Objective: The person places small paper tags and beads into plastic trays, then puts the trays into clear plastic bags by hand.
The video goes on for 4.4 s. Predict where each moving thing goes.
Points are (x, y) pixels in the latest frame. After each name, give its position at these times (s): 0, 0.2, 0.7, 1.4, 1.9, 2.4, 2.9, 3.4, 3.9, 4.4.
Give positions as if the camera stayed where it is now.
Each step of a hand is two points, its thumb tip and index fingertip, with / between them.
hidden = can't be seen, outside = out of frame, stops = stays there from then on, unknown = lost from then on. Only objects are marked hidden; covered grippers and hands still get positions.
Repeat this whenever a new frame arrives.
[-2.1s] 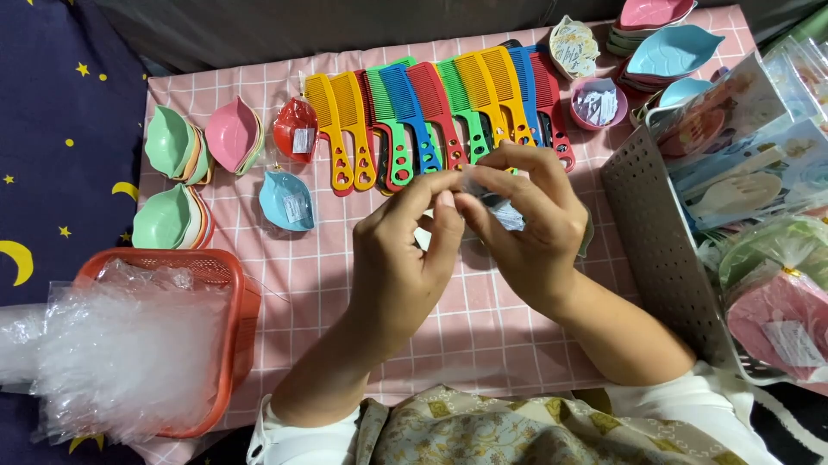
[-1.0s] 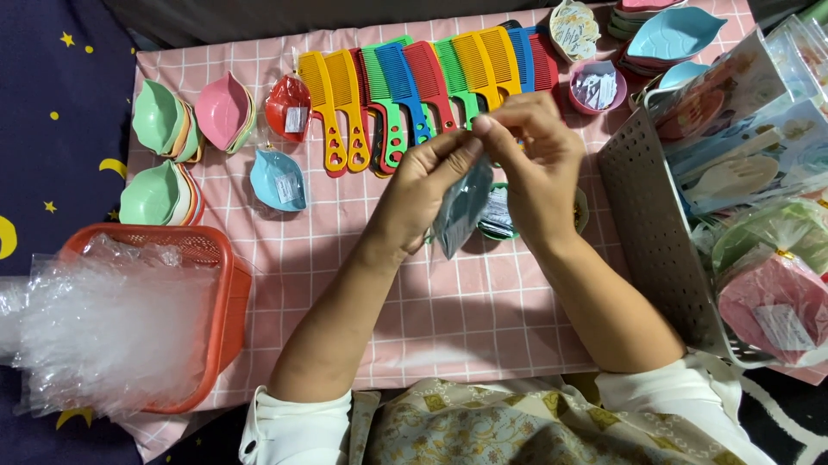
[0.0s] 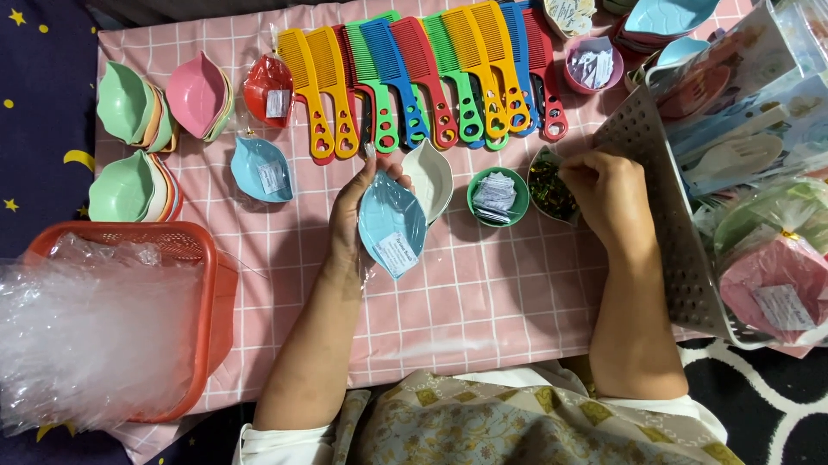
blue leaf tray in clear bag: (392, 225) (396, 230) (399, 234) (402, 239) (409, 243) (415, 249) (446, 276) (460, 280) (474, 288) (469, 285)
gold twist tie: hidden hidden hidden (558, 168) (556, 169) (555, 164) (484, 265) (465, 245) (461, 249) (462, 242)
left hand: (371, 161)/(387, 161) (379, 166)/(396, 166) (387, 170)/(403, 172) (389, 175)/(406, 179) (400, 177)/(416, 183) (407, 184)/(424, 189) (468, 234)/(481, 237) (463, 242)/(456, 259) (464, 252)/(466, 244) (454, 245)/(462, 234)
right hand: (567, 168)/(565, 168) (577, 169)/(566, 165) (567, 179)/(567, 174) (570, 184)/(563, 179) (571, 183)/(565, 180) (569, 179)/(564, 173) (502, 268)/(499, 271) (465, 255)/(473, 254) (469, 249)/(467, 246) (466, 245)/(467, 239)

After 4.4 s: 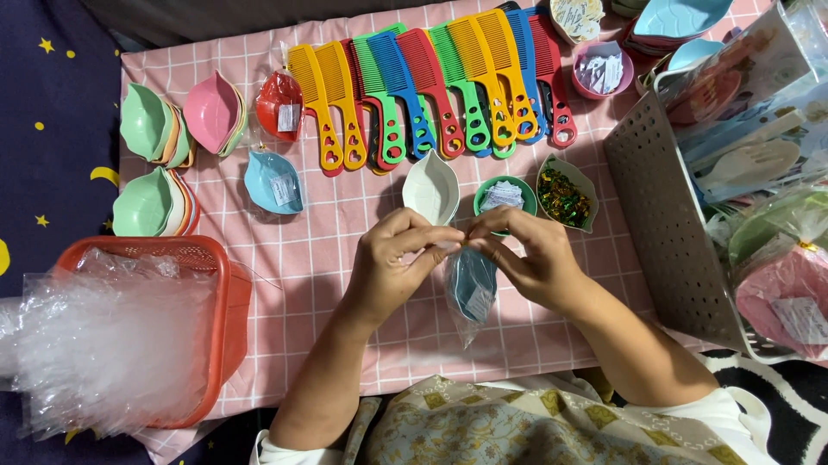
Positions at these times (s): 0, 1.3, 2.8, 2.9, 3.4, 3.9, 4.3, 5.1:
blue leaf tray in clear bag: (471, 284) (466, 285) (466, 292) (464, 291) (471, 325) (470, 293) (474, 282) (478, 285)
gold twist tie: (463, 242) (471, 250) (470, 242) (468, 244) (471, 266) (458, 241) (455, 240) (451, 233)
left hand: (456, 245)/(464, 234) (455, 251)/(467, 257) (461, 236)/(468, 230) (458, 238)/(465, 236) (467, 258)/(477, 265) (446, 236)/(455, 237) (452, 241)/(439, 223) (452, 241)/(446, 209)
right hand: (467, 245)/(469, 239) (478, 246)/(472, 246) (470, 244)/(457, 242) (471, 245)/(459, 247) (471, 262)/(469, 265) (470, 254)/(454, 248) (446, 270)/(450, 241) (459, 262)/(450, 241)

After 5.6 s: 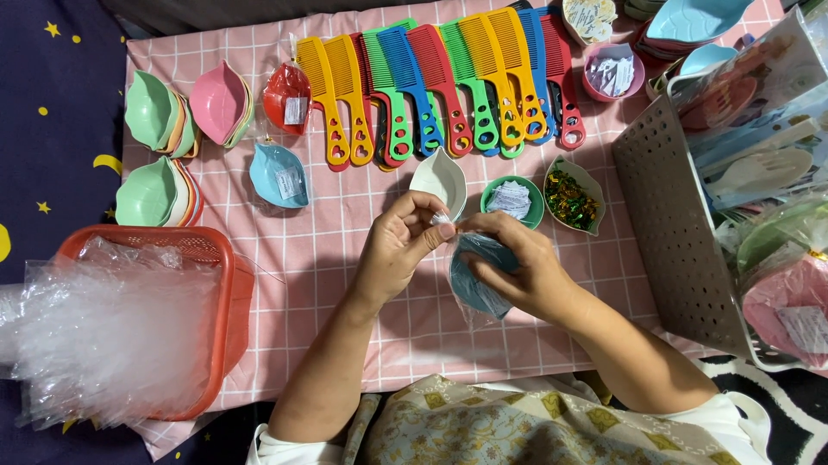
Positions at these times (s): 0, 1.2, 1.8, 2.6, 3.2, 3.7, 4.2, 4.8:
blue leaf tray in clear bag: (483, 275) (494, 287) (491, 274) (490, 276) (498, 245) (466, 255) (462, 265) (464, 278)
gold twist tie: (457, 231) (454, 253) (460, 252) (459, 254) (457, 219) (440, 224) hidden hidden
left hand: (452, 226)/(446, 208) (392, 182)/(398, 172) (397, 185)/(407, 182) (415, 198)/(417, 202) (435, 237)/(430, 191) (432, 220)/(431, 211) (445, 224)/(446, 223) (450, 232)/(439, 222)
right hand: (463, 254)/(460, 228) (482, 272)/(473, 248) (481, 331)/(475, 271) (481, 338)/(473, 279) (484, 275)/(511, 231) (455, 243)/(457, 211) (456, 233)/(454, 228) (473, 218)/(463, 201)

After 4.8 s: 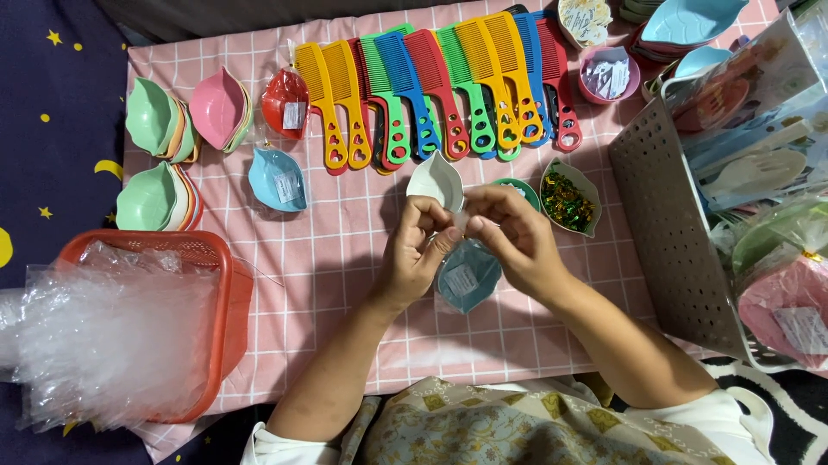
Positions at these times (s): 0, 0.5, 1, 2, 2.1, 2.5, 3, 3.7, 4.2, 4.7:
blue leaf tray in clear bag: (468, 275) (474, 275) (473, 268) (451, 284) (452, 288) (453, 300) (461, 291) (460, 294) (463, 300) (457, 281)
left hand: (455, 230)/(444, 220) (476, 239)/(463, 218) (457, 216)/(457, 220) (464, 229)/(463, 226) (462, 227)/(462, 227) (465, 231)/(462, 231) (462, 229)/(459, 229) (472, 239)/(463, 220) (463, 229)/(461, 233) (431, 211)/(433, 210)
right hand: (477, 216)/(467, 199) (472, 215)/(471, 218) (475, 212)/(471, 216) (458, 248)/(456, 239) (459, 248)/(456, 237) (466, 252)/(458, 244) (463, 244)/(456, 243) (456, 256)/(456, 256) (456, 255)/(459, 254) (454, 271)/(440, 227)

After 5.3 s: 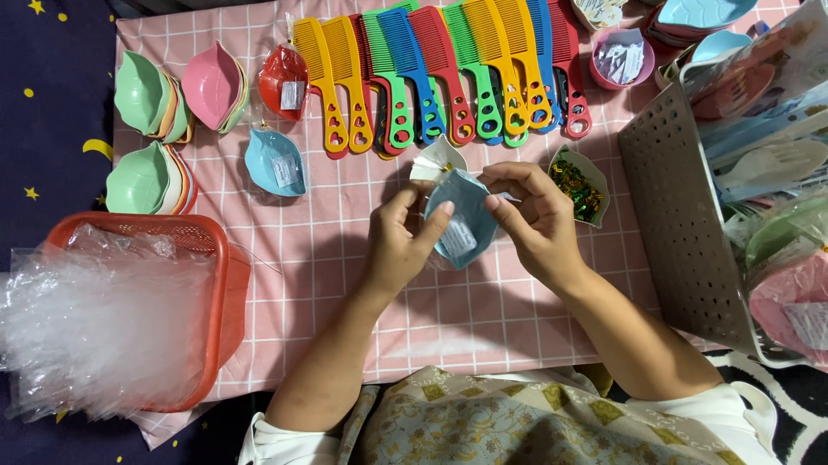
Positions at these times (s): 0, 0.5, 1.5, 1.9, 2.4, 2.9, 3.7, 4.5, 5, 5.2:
blue leaf tray in clear bag: (461, 220) (463, 184) (321, 146) (312, 141) (311, 142) (312, 157) stops
blue leaf tray in clear bag: (274, 163) (274, 163) (254, 147) (249, 150) (251, 156) (254, 172) stops
gold twist tie: (448, 168) (456, 127) hidden hidden hidden hidden hidden hidden hidden hidden
white leaf tray: (436, 160) (436, 160) (436, 160) (436, 160) (436, 160) (436, 160) (436, 160) (436, 160) (459, 181) (500, 136)
clear plastic bag: hidden hidden hidden hidden hidden hidden (113, 358) (455, 235) (444, 239) (442, 247)
left hand: (453, 207)/(445, 197) (321, 146)/(301, 121) (283, 160)/(243, 140) (325, 139)/(246, 131) (327, 145)/(241, 132) (281, 309)/(233, 311) (177, 453)/(200, 386) (405, 172)/(417, 176) (410, 178)/(423, 181) (414, 178)/(426, 182)
right hand: (489, 199)/(488, 171) (492, 180)/(506, 168) (345, 142)/(335, 135) (383, 144)/(365, 118) (532, 187)/(525, 184) (537, 184)/(535, 181) (558, 163)/(556, 156) (490, 157)/(490, 151) (475, 153)/(482, 154) (517, 116)/(520, 125)

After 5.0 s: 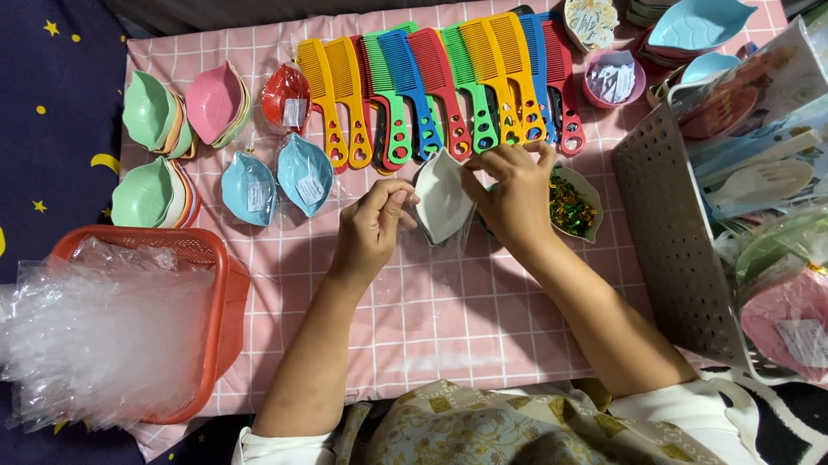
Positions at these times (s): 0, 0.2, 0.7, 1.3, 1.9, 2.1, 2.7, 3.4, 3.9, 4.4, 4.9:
white leaf tray: (442, 196) (480, 155) (449, 179) (443, 206) (442, 214) (444, 228) (475, 221) (460, 221) (424, 211) (418, 200) (363, 202)
clear plastic bag: (433, 252) (431, 259) (425, 249) (431, 249) (430, 248) (432, 246) (447, 236) (447, 215) (432, 196) (424, 193) (372, 193)
left hand: (400, 192)/(413, 195) (404, 192)/(416, 196) (400, 191)/(410, 192) (430, 218)/(410, 161) (424, 204)/(417, 165) (424, 204)/(423, 178) (437, 209)/(439, 170) (430, 218)/(440, 190) (412, 206)/(417, 185) (404, 209)/(411, 185) (346, 222)/(355, 185)
right hand: (465, 168)/(472, 169) (505, 132)/(507, 141) (486, 144)/(488, 152) (464, 166)/(468, 172) (450, 188)/(458, 185) (451, 184)/(454, 182) (465, 179)/(481, 147) (466, 165)/(468, 161) (520, 204)/(520, 195) (513, 223)/(519, 210) (476, 300)/(463, 298)

